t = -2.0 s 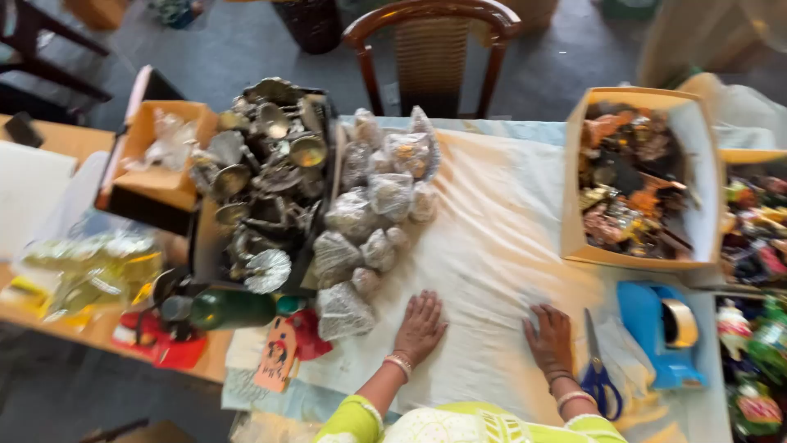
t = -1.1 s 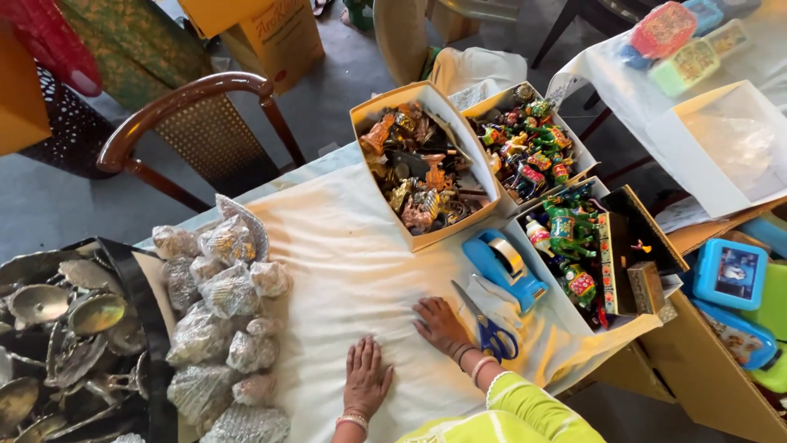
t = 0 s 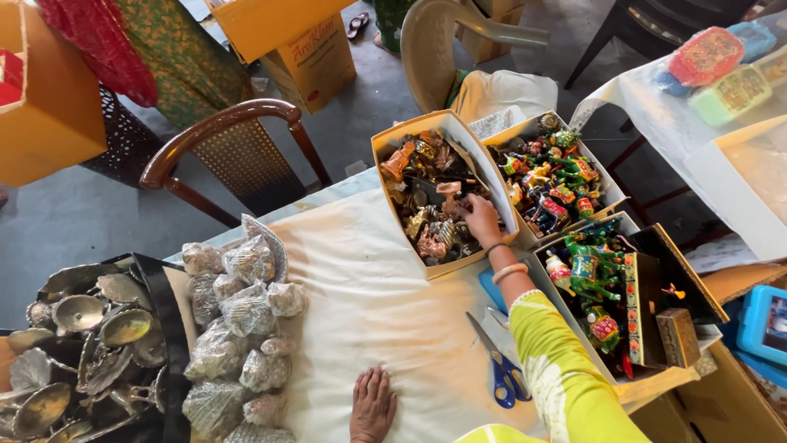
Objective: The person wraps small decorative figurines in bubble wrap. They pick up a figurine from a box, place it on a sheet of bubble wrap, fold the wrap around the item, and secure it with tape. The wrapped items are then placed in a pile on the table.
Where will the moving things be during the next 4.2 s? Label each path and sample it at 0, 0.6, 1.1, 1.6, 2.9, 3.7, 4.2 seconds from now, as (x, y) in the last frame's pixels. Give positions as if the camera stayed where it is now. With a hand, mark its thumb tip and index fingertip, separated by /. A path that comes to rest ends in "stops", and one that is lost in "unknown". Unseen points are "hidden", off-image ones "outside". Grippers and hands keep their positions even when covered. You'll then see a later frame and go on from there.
silver and gold metal figurine: (445, 231) (445, 231) (445, 231) (451, 235) (481, 226) (421, 309) (426, 312)
right hand: (456, 208)/(463, 205) (448, 210)/(453, 206) (449, 204)/(460, 200) (439, 228)/(450, 222) (480, 229)/(486, 211) (417, 303)/(421, 287) (510, 363)/(504, 337)

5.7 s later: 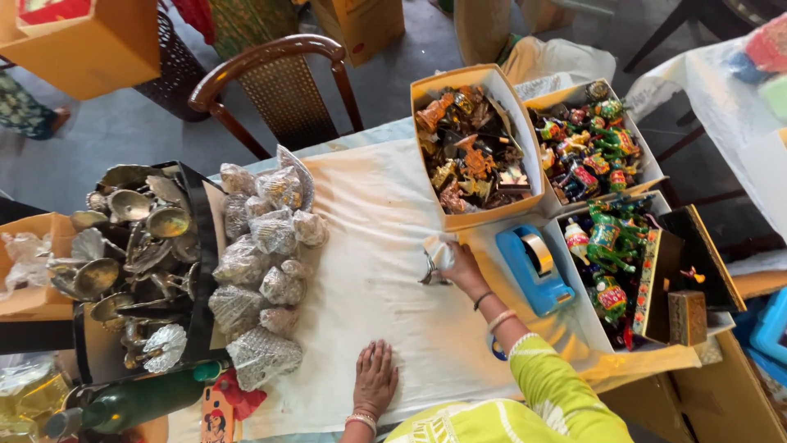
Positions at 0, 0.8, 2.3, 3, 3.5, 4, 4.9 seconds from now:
silver and gold metal figurine: (434, 269) (411, 338) (453, 254) (440, 230) stops
small white cloth: (439, 252) (444, 306) (484, 296) (478, 266) stops
left hand: (395, 367)/(388, 342) (399, 322)/(415, 329) (442, 252)/(432, 237) (378, 432)/(372, 405) (321, 423)/(297, 405) (314, 408)/(313, 409) (241, 442)/(223, 435)
right hand: (433, 274)/(445, 240) (447, 302)/(447, 288) (491, 319)/(496, 286) (472, 299)/(476, 263) (456, 306)/(449, 289) (472, 295)/(466, 282) (467, 309)/(460, 295)

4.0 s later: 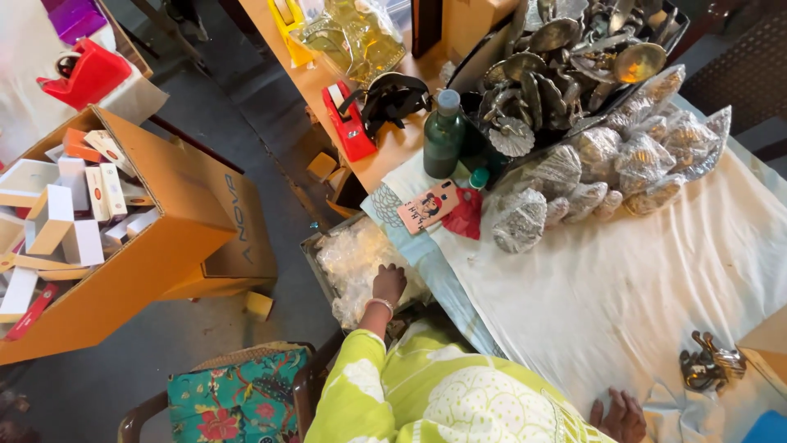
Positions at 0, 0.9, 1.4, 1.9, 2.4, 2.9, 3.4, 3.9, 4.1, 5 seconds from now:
small clear plastic wrap piece: hidden (409, 240) (502, 257) (541, 359) (562, 412) (469, 253) (391, 280) hidden hidden hidden
left hand: (405, 277)/(402, 275) (383, 243)/(382, 225) (477, 277)/(492, 227) (514, 333)/(535, 329) (552, 377)/(568, 382) (429, 256)/(433, 247) (407, 299)/(406, 291) (422, 294)/(417, 288) (423, 290)/(421, 283) (354, 260)/(352, 250)
right hand: (599, 396)/(613, 387) (592, 401)/(607, 390) (583, 401)/(599, 389) (584, 383)/(575, 361) (589, 419)/(583, 410) (582, 388)/(580, 382) (574, 367)/(575, 360) stops

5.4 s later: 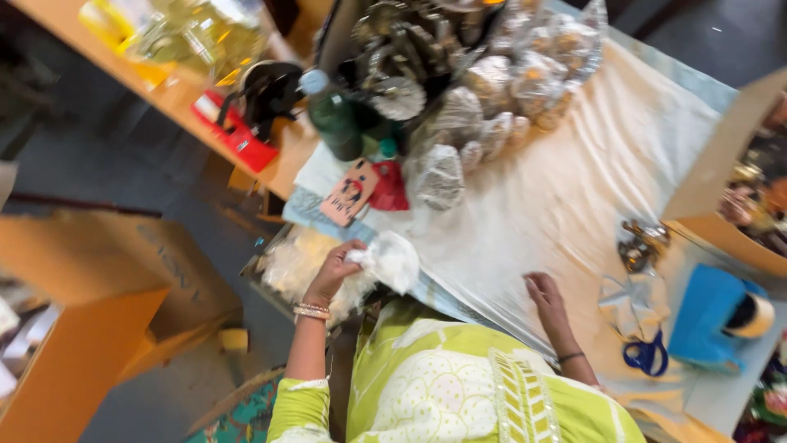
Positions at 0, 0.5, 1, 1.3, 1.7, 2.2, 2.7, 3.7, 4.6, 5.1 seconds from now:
larger bubble wrap sheet: (389, 260) (552, 289) (604, 338) (606, 353) (637, 361) (647, 366) (652, 348) (611, 352) (651, 351) (653, 368)
left hand: (363, 268)/(365, 251) (491, 252)/(497, 241) (593, 344)/(587, 325) (589, 338)/(587, 334) (618, 328)/(623, 335) (616, 363)/(602, 365) (631, 345)/(621, 346) (610, 325)/(604, 332) (641, 356)/(646, 345) (640, 382)/(636, 373)
right hand: (529, 282)/(525, 279) (565, 303)/(573, 286) (622, 351)/(631, 360) (654, 379)/(645, 366) (701, 392)/(685, 380) (682, 385)/(677, 365) (662, 365)/(658, 351) (659, 367)/(642, 366) (643, 355)/(640, 347) (668, 370)/(662, 367)

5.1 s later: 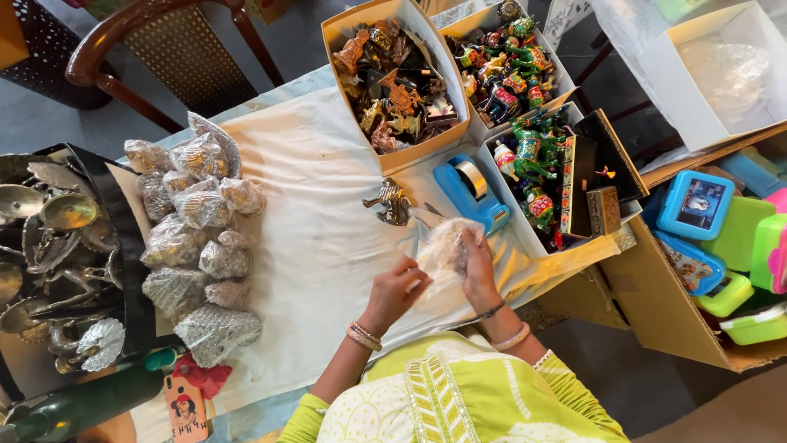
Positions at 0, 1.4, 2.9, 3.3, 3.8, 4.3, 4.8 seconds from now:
larger bubble wrap sheet: (445, 252) (443, 252) (431, 254) (435, 257) (417, 258) (414, 263) (403, 257)
left hand: (429, 281)/(422, 279) (414, 255)/(409, 250) (403, 260)/(394, 235) (398, 269)/(392, 234) (383, 263)/(375, 231) (395, 269)/(383, 242) (363, 251)/(348, 229)
right hand: (468, 234)/(465, 234) (443, 251)/(450, 239) (459, 236)/(463, 223) (474, 231)/(484, 209) (446, 239)/(449, 237) (411, 255)/(416, 257) (421, 233)/(424, 243)

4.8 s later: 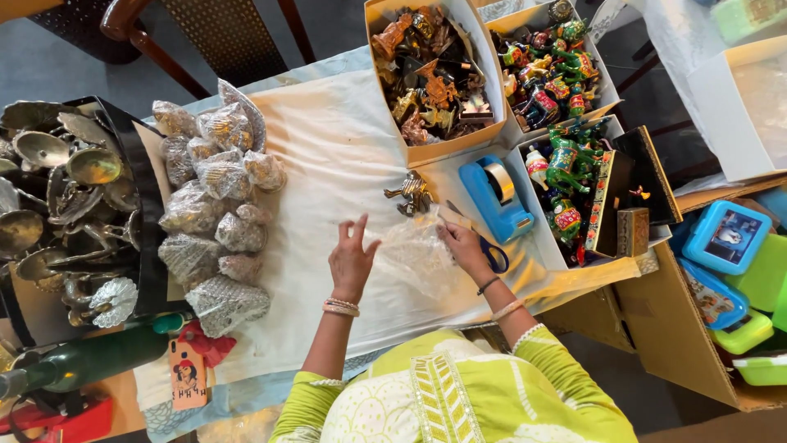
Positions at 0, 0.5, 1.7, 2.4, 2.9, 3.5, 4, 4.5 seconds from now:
larger bubble wrap sheet: (416, 250) (415, 249) (409, 246) (406, 251) (407, 246) (401, 256) (388, 246) (404, 230)
left hand: (378, 240)/(365, 216) (386, 279)/(401, 271) (401, 284)/(394, 289) (410, 278)/(417, 240) (410, 279)/(415, 243) (381, 299)/(400, 279) (298, 356)/(296, 348) (275, 420)/(261, 413)
right hand: (437, 228)/(439, 239) (447, 222)/(452, 226) (453, 215)/(453, 218) (466, 237)/(454, 223) (458, 237)/(462, 222) (399, 248)/(391, 227) (399, 240)/(392, 219) (401, 237)/(397, 217)

